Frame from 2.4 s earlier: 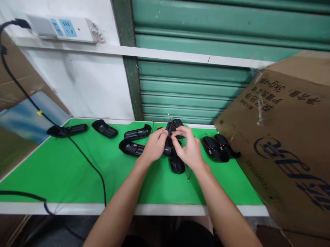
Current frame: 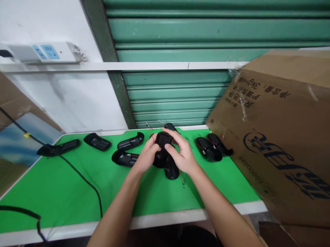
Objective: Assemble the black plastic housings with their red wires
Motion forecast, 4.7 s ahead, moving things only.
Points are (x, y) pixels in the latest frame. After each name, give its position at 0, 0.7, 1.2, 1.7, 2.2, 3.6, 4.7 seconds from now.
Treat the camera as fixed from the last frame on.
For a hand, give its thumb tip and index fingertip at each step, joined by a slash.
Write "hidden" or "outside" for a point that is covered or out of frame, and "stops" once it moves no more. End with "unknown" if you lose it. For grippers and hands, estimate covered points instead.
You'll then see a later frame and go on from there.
black plastic housing with red wires: (162, 149) (162, 150) (163, 145) (166, 144) (166, 144) (197, 138) (202, 153)
left hand: (161, 148)/(163, 142) (162, 149)/(166, 135) (162, 146)/(167, 134) (164, 146)/(169, 137) (164, 145)/(168, 140) (159, 136)/(163, 134) (168, 155)/(170, 147)
right hand: (166, 144)/(161, 130) (166, 142)/(161, 132) (168, 142)/(166, 125) (166, 148)/(166, 126) (165, 148)/(166, 128) (196, 132)/(194, 119) (177, 133)/(179, 132)

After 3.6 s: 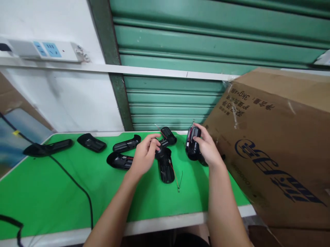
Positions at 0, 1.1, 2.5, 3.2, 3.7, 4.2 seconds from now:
black plastic housing with red wires: (193, 142) (192, 157) stops
black plastic housing with red wires: (168, 135) (168, 136) (159, 150) (156, 151) stops
black plastic housing with red wires: (162, 148) (161, 149) (147, 141) stops
left hand: (157, 139)/(160, 137) (164, 159)/(167, 150) (156, 136)/(166, 140) (159, 138)/(165, 147) (153, 140)/(157, 142) (154, 141)/(161, 145)
right hand: (192, 137)/(191, 124) (173, 137)/(176, 136) (166, 140)/(169, 140) (162, 143)/(165, 141) (159, 149)/(153, 147) (160, 150)/(158, 134)

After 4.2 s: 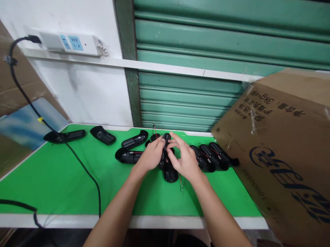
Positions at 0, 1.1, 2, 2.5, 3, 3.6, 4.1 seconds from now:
black plastic housing with red wires: (165, 148) (163, 151) (166, 148) (171, 149) (173, 150) (173, 148) (173, 147)
left hand: (164, 138)/(171, 144) (162, 138)/(167, 144) (166, 142)/(168, 144) (171, 147)/(176, 138) (174, 149)/(178, 139) (170, 149)/(175, 135) (172, 147)/(177, 137)
right hand: (170, 149)/(170, 131) (168, 149)/(163, 148) (169, 150)/(165, 153) (175, 142)/(175, 135) (177, 144)/(178, 137) (176, 142)/(178, 132) (175, 150)/(176, 129)

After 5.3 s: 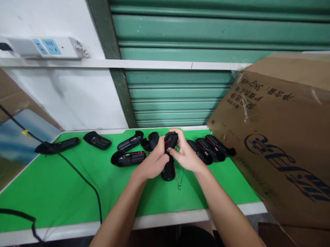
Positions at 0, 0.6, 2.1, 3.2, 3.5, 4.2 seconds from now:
black plastic housing with red wires: (170, 145) (173, 146) hidden (190, 147) stops
black plastic housing with red wires: (168, 171) (168, 171) (168, 171) (168, 171) (172, 161) (172, 157)
black plastic housing with red wires: (154, 139) (154, 139) (157, 141) (161, 146) (157, 146) (149, 140)
left hand: (169, 154)/(173, 137) (173, 148)/(173, 132) (158, 149)/(166, 143) (157, 152)/(162, 138) (158, 144)/(162, 139) (140, 144)/(140, 149)
right hand: (169, 149)/(169, 132) (173, 139)/(173, 130) (177, 144)/(171, 139) (170, 152)/(169, 149) (175, 147)/(173, 144) (175, 143)/(173, 140)

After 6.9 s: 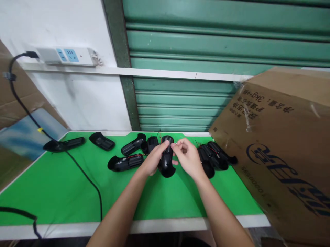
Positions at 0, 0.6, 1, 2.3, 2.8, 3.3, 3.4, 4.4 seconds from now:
black plastic housing with red wires: (167, 156) (167, 157) (164, 154) (163, 156) (168, 153) (173, 153) stops
left hand: (170, 140)/(176, 146) (168, 140)/(173, 146) (162, 140)/(166, 145) (162, 143)/(167, 143) (165, 141)/(168, 142) (168, 153)/(170, 147) (170, 153)/(171, 146) (170, 152)/(173, 140)
right hand: (172, 143)/(177, 147) (171, 145)/(174, 143) (169, 152)/(163, 151) (169, 154)/(166, 150) (171, 148)/(175, 141) (172, 152)/(172, 131) stops

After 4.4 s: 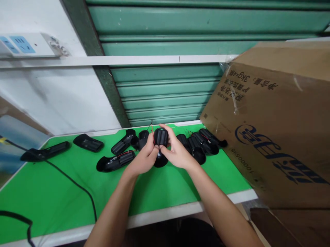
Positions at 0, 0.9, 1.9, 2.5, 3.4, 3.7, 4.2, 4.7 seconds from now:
black plastic housing with red wires: (161, 146) (158, 151) (171, 157) (169, 159) stops
black plastic housing with red wires: (144, 138) (144, 138) (150, 142) (153, 145) (155, 148) (158, 155) (157, 152) (161, 150)
left hand: (159, 145)/(162, 133) (164, 147)/(165, 134) (154, 148)/(146, 135) (145, 140)/(142, 130) (129, 136)/(133, 132) (134, 142)/(138, 135) (144, 151)/(156, 150) (150, 154)/(155, 154)
right hand: (161, 146)/(159, 125) (164, 138)/(159, 128) (175, 142)/(170, 139) (151, 151)/(152, 145) (162, 146)/(159, 136) (158, 146)/(155, 138) (159, 140)/(155, 134) (162, 135)/(157, 135)

